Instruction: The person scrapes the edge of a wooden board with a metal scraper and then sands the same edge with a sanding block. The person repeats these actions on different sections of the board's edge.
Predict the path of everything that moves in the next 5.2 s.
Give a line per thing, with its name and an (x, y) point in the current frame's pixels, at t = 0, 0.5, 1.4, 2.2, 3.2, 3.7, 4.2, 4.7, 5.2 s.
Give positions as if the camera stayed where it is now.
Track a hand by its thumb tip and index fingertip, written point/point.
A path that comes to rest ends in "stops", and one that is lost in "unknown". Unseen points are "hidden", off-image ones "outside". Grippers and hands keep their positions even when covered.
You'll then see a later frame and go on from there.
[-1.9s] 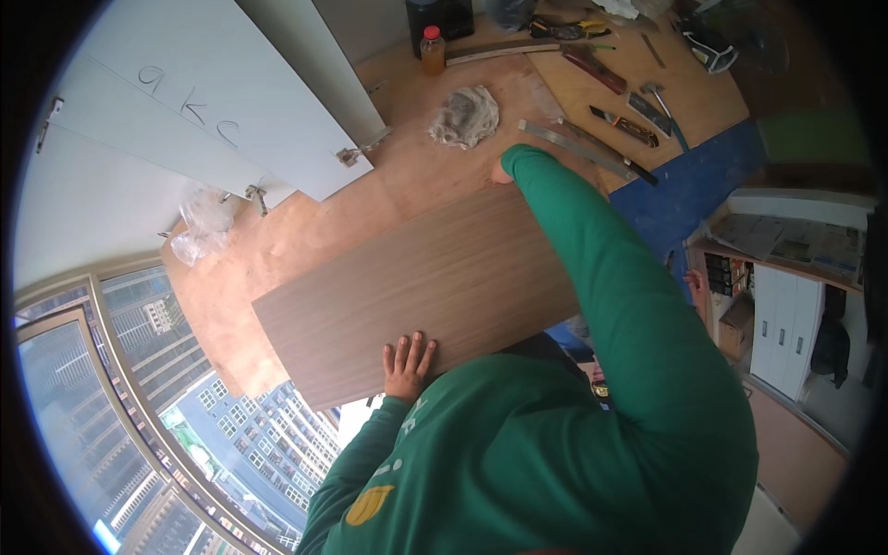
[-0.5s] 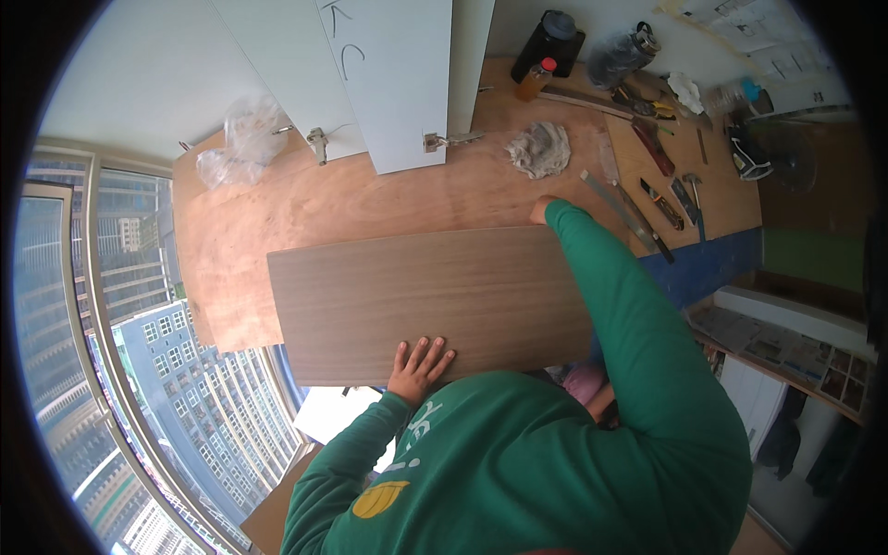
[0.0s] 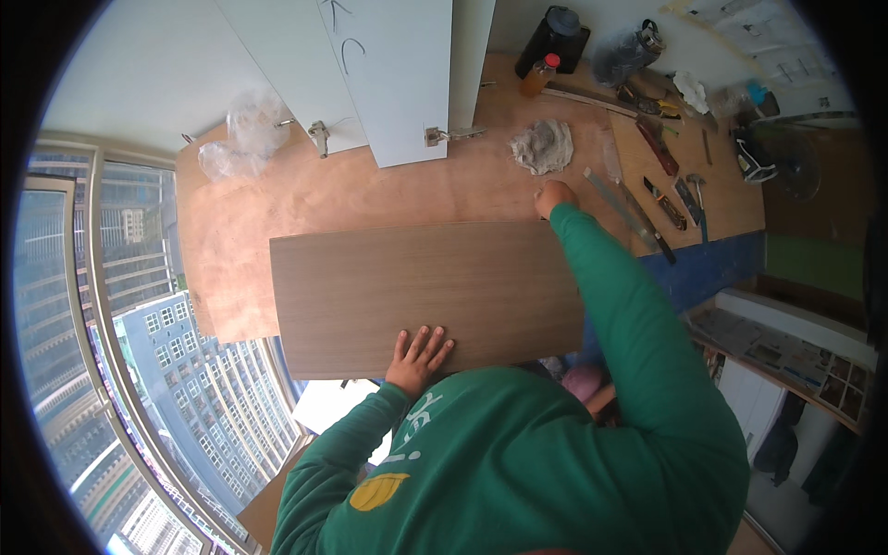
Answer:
brown wood-grain board with hinges: (425, 296) (423, 292) (370, 207) (442, 143) (520, 127) (477, 280) (455, 283) (462, 284) (441, 259)
left hand: (442, 374)/(449, 342) (427, 369)/(451, 335) (327, 267)/(308, 257) (337, 240)/(323, 185) (309, 247)/(310, 233) (252, 277)/(268, 271) (253, 295)/(264, 282) (276, 286)/(273, 289) (259, 279)/(253, 293)
right hand: (540, 195)/(544, 196) (496, 264)/(505, 250) (477, 209)/(494, 179) (635, 167)/(639, 143) (683, 201)/(682, 176) (528, 342)/(525, 317) (600, 266)/(618, 255) (587, 277)/(578, 290) (574, 238)/(569, 250)

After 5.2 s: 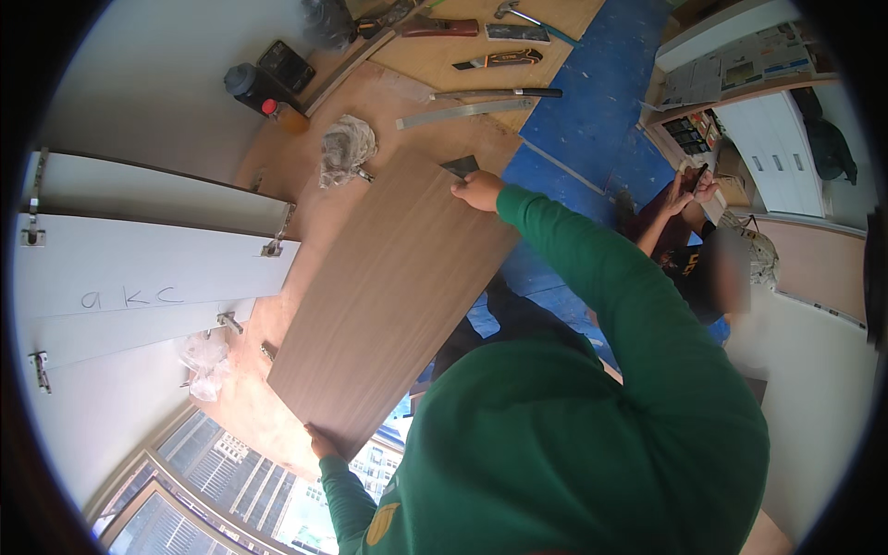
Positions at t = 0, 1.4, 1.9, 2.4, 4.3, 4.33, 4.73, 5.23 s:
brown wood-grain board with hinges: (386, 298) (395, 296) (401, 246) (403, 247) (419, 224) (420, 224) (428, 224) (420, 224)
long flat metal scraper: (465, 111) (465, 111) (465, 111) (465, 111) (531, 129) (533, 132) (546, 176) (550, 177)
small dark gray sanding block: (461, 166) (426, 87) stops
left hand: (306, 420)/(316, 429) (325, 422)/(338, 422) (340, 378)/(355, 388) (335, 371)/(354, 394) (417, 212)/(393, 189) (416, 213)/(391, 191) (406, 212)/(381, 188) (400, 213)/(376, 189)
right hand: (450, 184)/(464, 190) (476, 190)/(493, 188) (487, 137)/(503, 130) (483, 139)/(495, 134) (564, 143)/(564, 132) (566, 151)/(567, 141) (531, 208)/(528, 208) (528, 198)/(523, 197)

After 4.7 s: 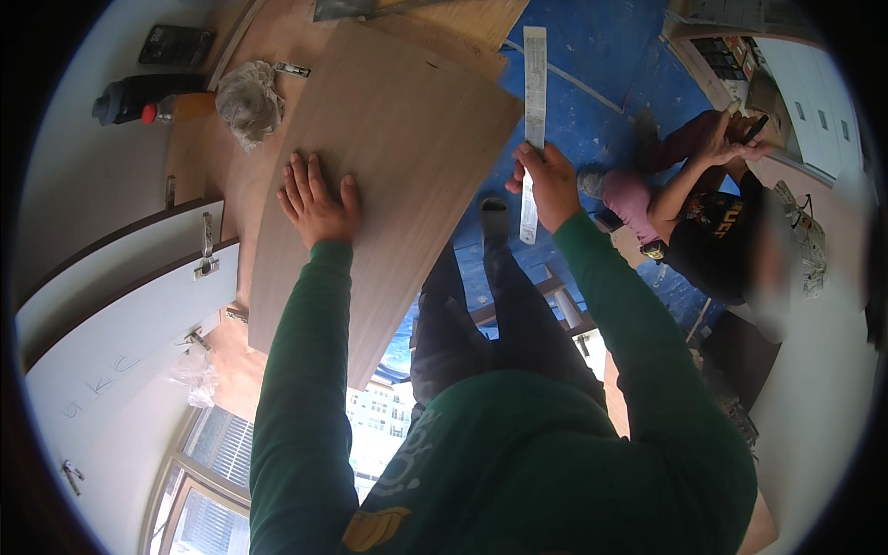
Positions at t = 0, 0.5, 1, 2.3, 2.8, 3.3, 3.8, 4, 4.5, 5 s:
brown wood-grain board with hinges: (377, 187) (368, 189) (364, 205) (368, 203) (366, 201) (364, 195) stops
long flat metal scraper: (533, 136) (550, 128) (490, 190) (541, 164) (441, 297) (436, 244) (477, 157) (429, 260) (525, 107) (522, 113)
left hand: (346, 179)/(308, 155) (338, 182)/(301, 158) (337, 179)/(300, 156) (340, 177)/(303, 152) (334, 180)/(299, 156) (325, 187)/(296, 160) stops
right hand: (518, 155)/(514, 153) (514, 137)/(507, 135) (479, 199)/(477, 185) (519, 145)/(517, 140) (436, 304)/(437, 296) (441, 248)/(460, 240) (491, 155)/(501, 163) (450, 245)/(470, 241) (513, 117)/(526, 138) (508, 122)/(517, 137)

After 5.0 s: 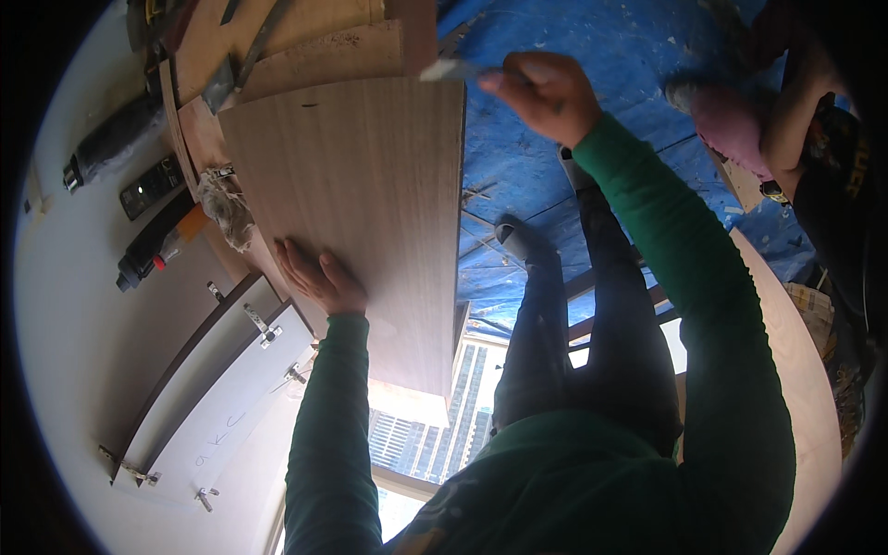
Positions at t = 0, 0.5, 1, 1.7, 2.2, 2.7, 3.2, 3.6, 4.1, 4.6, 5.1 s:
long flat metal scraper: (493, 74) (475, 218) (510, 18) (516, 112) (506, 229) (478, 180) (509, 260) (543, 140) (536, 174) (511, 78) (492, 177)
right hand: (478, 98)/(516, 103) (465, 241)/(494, 212) (485, 21)/(487, 38) (493, 138)/(510, 146) (486, 222)/(476, 212) (484, 171)/(476, 167) (485, 259)/(477, 245) (514, 155)/(503, 139) (505, 185)/(496, 167) (501, 106)/(496, 92) (506, 191)/(494, 178)

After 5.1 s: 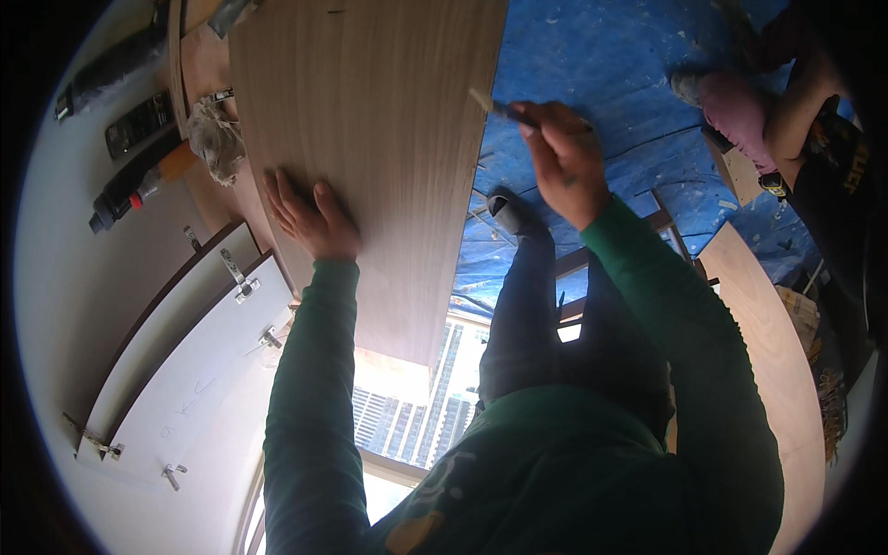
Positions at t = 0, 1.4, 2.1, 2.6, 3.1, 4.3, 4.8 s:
brown wood-grain board with hinges: (370, 166) (362, 171) (359, 179) (364, 176) (373, 163) (378, 220) (375, 218)
long flat metal scraper: (513, 114) outside outside outside (547, 20) (497, 293) (502, 147)
left hand: (322, 185)/(277, 171) (315, 190)/(273, 173) (315, 193)/(273, 176) (318, 191)/(275, 174) (322, 185)/(278, 169) (343, 167)/(297, 142) (342, 164)/(295, 141)
right hand: (527, 130)/(515, 114) outside/(547, 4) outside (502, 3)/(505, 9) (531, 33)/(532, 31) (486, 283)/(479, 276) (504, 163)/(500, 146)

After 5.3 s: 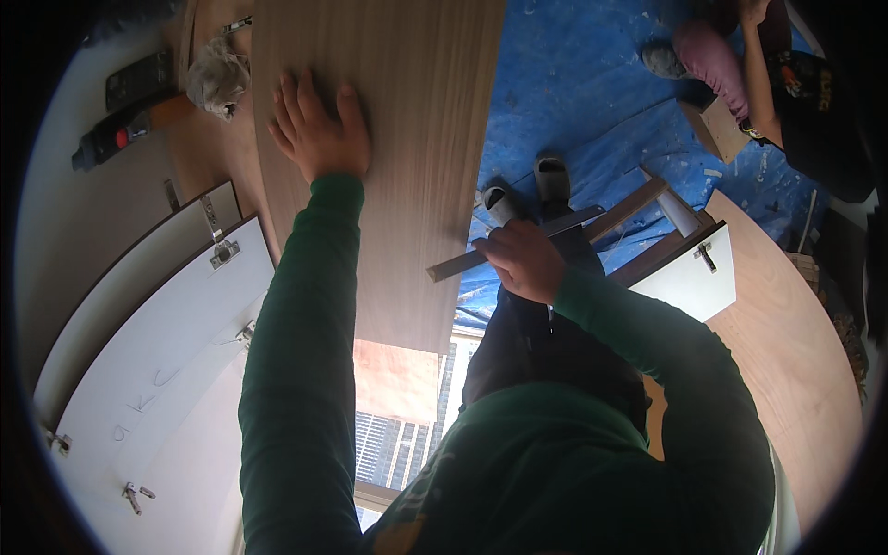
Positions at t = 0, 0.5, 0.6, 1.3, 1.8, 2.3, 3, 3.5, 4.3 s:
brown wood-grain board with hinges: (377, 146) (378, 143) (378, 142) (377, 131) (376, 124) hidden hidden (373, 121) (380, 137)
long flat metal scraper: (513, 243) (552, 180) (549, 245) (496, 176) (510, 167) (527, 167) (544, 216) (552, 196) (522, 78)
right hand: (493, 237)/(483, 227) (520, 190)/(510, 177) (512, 257)/(507, 247) (480, 183)/(487, 189) (498, 183)/(501, 179) (514, 185)/(519, 192) (515, 214)/(522, 216) (529, 188)/(531, 190) (480, 91)/(500, 106)

